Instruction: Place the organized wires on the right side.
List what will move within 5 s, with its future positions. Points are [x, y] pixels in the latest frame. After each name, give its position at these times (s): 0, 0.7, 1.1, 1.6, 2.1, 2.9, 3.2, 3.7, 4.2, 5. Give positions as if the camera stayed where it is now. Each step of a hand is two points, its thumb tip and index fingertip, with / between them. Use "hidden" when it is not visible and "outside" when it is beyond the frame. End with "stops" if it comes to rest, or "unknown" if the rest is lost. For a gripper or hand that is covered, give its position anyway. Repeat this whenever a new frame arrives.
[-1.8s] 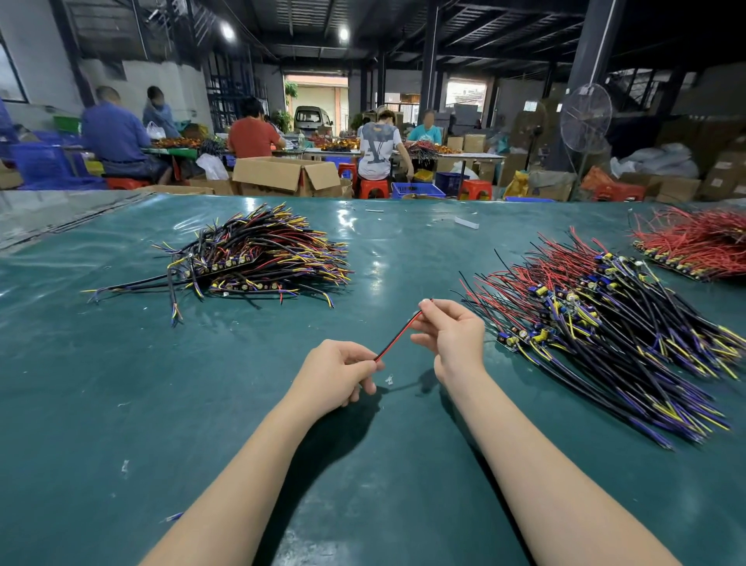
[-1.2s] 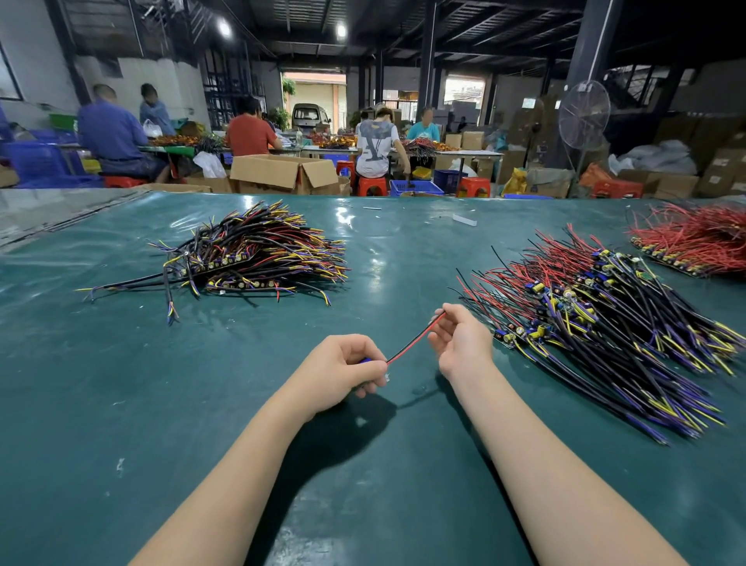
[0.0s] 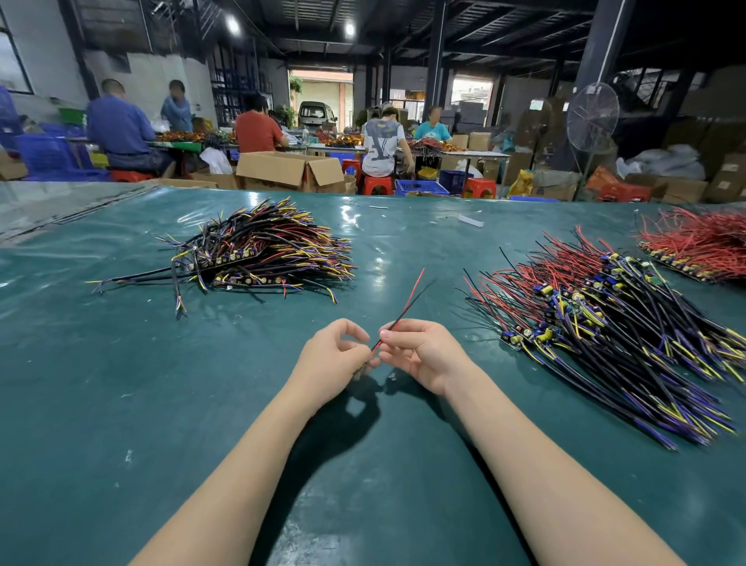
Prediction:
small circuit board with red and black wires: [362, 362] [355, 359] [350, 347] [354, 354] [355, 358] [354, 355] [351, 349] [359, 364] [367, 357] [370, 382]
left hand: [362, 354]/[368, 345] [362, 357]/[368, 367] [370, 331]/[374, 347] [373, 343]/[373, 359] [375, 349]/[376, 364] [371, 351]/[378, 363] [365, 343]/[369, 359] [358, 354]/[366, 333] [371, 361]/[372, 343] [378, 382]/[381, 378]
right hand: [376, 339]/[380, 335] [383, 324]/[389, 329] [385, 320]/[390, 323] [395, 316]/[401, 316] [416, 308]/[420, 306] [433, 293]/[420, 307] [368, 343]/[366, 343] [377, 344]/[380, 337] [378, 349]/[382, 344] [430, 306]/[435, 308]

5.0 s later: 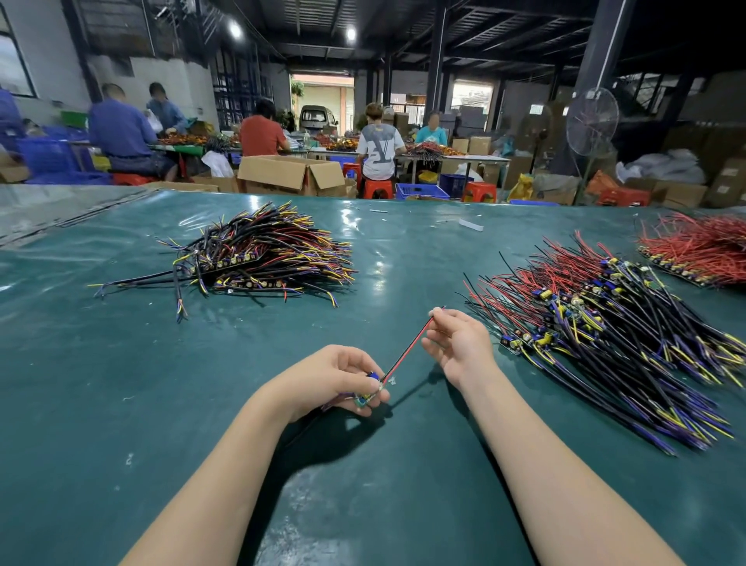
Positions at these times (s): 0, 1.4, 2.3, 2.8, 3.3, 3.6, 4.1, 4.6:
small circuit board with red and black wires: [369, 386] [337, 337] [339, 323] [342, 319] [330, 324] [327, 320] [338, 340] [334, 342]
left hand: [378, 386]/[380, 382] [334, 323]/[333, 324] [339, 310]/[343, 317] [359, 337]/[355, 326] [350, 322]/[340, 323] [347, 323]/[345, 313] [344, 321]/[347, 328] [353, 346]/[347, 343]
right hand: [429, 310]/[434, 313] [349, 354]/[350, 356] [361, 334]/[358, 346] [359, 347]/[365, 349] [359, 334]/[365, 346] [355, 329]/[365, 338] [354, 336]/[355, 345] [369, 344]/[368, 357]

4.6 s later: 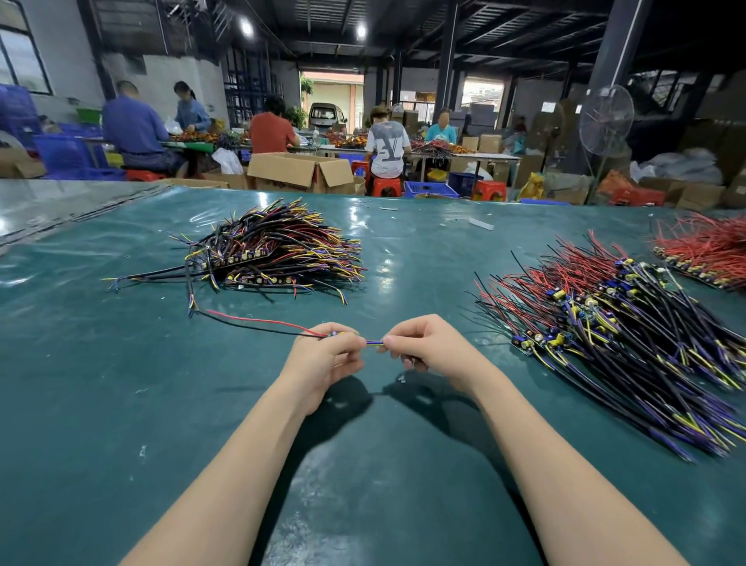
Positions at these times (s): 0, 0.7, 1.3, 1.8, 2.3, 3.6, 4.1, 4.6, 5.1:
small circuit board with red and black wires: [344, 338] [338, 329] [333, 319] [305, 314] [303, 314] [277, 304] [269, 316] [278, 307] [265, 313]
left hand: [363, 342]/[357, 339] [357, 334]/[355, 326] [345, 321]/[340, 307] [317, 313]/[299, 307] [312, 311]/[288, 303] [286, 299]/[264, 294] [278, 307]/[270, 308] [294, 300]/[280, 298] [278, 306]/[270, 310]
right hand: [379, 341]/[378, 353] [376, 340]/[397, 354] [388, 325]/[397, 346] [381, 342]/[380, 358] [382, 359]/[382, 369] [370, 378]/[374, 376] [372, 354]/[395, 363] [393, 340]/[418, 347] [397, 331]/[402, 342]

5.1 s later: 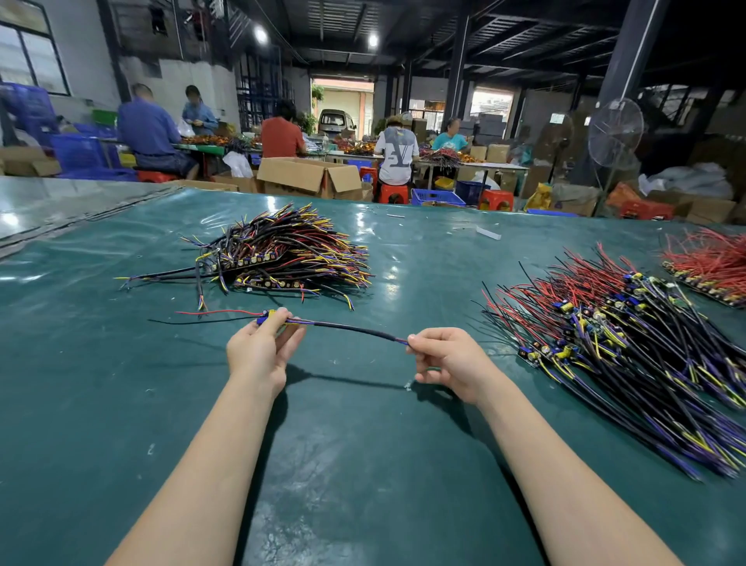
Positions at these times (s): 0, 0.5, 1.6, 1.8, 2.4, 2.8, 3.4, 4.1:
small circuit board with red and black wires: [274, 317] [278, 311] [259, 308] [259, 308] [267, 305] [274, 304] [394, 345] [402, 362]
left hand: [286, 310]/[278, 314] [304, 307]/[303, 310] [284, 308]/[282, 315] [280, 308]/[278, 315] [291, 310]/[289, 315] [284, 305]/[285, 310] [386, 360]/[393, 369] [389, 386]/[396, 392]
right hand: [403, 339]/[408, 350] [387, 358]/[392, 362] [369, 365]/[383, 373] [365, 365]/[386, 383] [369, 345]/[370, 372] [332, 389]/[368, 407] [396, 338]/[398, 348] [423, 334]/[432, 331]

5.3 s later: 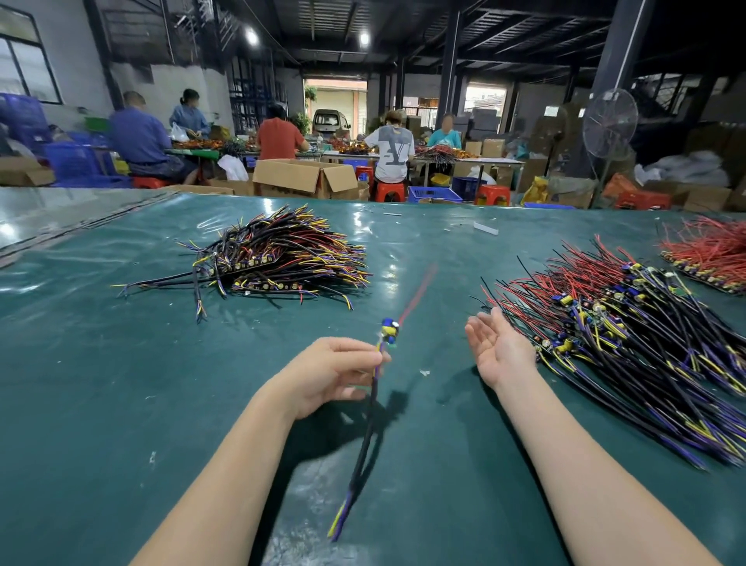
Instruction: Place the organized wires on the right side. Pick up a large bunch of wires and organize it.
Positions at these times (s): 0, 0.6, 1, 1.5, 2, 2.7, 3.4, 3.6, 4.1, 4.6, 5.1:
small circuit board with red and black wires: [388, 333] [408, 323] [559, 333] [552, 334] stops
large bunch of wired circuit boards: hidden hidden hidden hidden hidden hidden [290, 278] [289, 278] [291, 269] [278, 264] [288, 297]
pile of multicolored wired circuit boards: [282, 254] [282, 254] [282, 254] [282, 254] [282, 254] [282, 254] [312, 259] [312, 258] [319, 257] [331, 263] [321, 265]
left hand: [383, 363]/[391, 365] [397, 366]/[406, 353] [392, 367]/[400, 372] [334, 348]/[335, 324] [289, 277]/[284, 277] [245, 289]/[246, 282] [338, 304]/[335, 289] [317, 315]/[301, 282] [286, 256]/[275, 266] [332, 201]/[328, 231] [371, 290]/[361, 295]
right hand: [489, 308]/[479, 317] [407, 322]/[404, 318] [556, 321]/[554, 310] [411, 350]/[417, 346] [418, 345]/[420, 347] [421, 347]/[418, 348] [422, 349]/[417, 350] [423, 349]/[418, 350] [422, 353]/[419, 353] [403, 333]/[398, 331] [388, 337]/[381, 330]

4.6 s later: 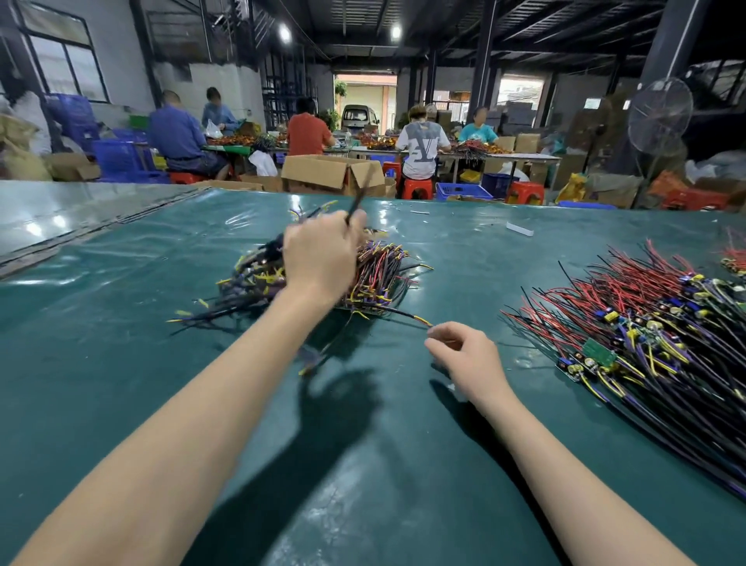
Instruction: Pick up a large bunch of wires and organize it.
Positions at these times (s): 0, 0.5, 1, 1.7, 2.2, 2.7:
large bunch of wired circuit boards: [301, 266] [309, 302] [324, 300] [321, 292] [260, 233] [374, 353]
left hand: [359, 201]/[354, 232] [397, 298]/[387, 301] [328, 285]/[296, 286] [319, 252]/[308, 277] [263, 169]/[252, 217] [428, 331]/[387, 358]
right hand: [429, 342]/[424, 339] [414, 346]/[406, 339] [415, 345]/[407, 337] [437, 319]/[408, 330] [437, 318]/[411, 330] [430, 306]/[435, 338]

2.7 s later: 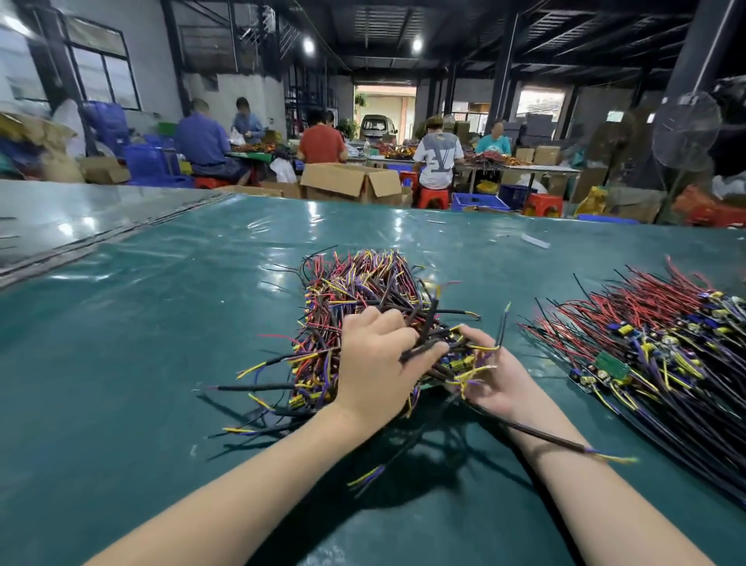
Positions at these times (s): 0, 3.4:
large bunch of wired circuit boards: [390, 356] [469, 324]
pile of multicolored wired circuit boards: [361, 286] [336, 274]
left hand: [444, 337]/[403, 361] [330, 323]/[315, 312]
right hand: [445, 313]/[449, 344] [497, 329]/[478, 336]

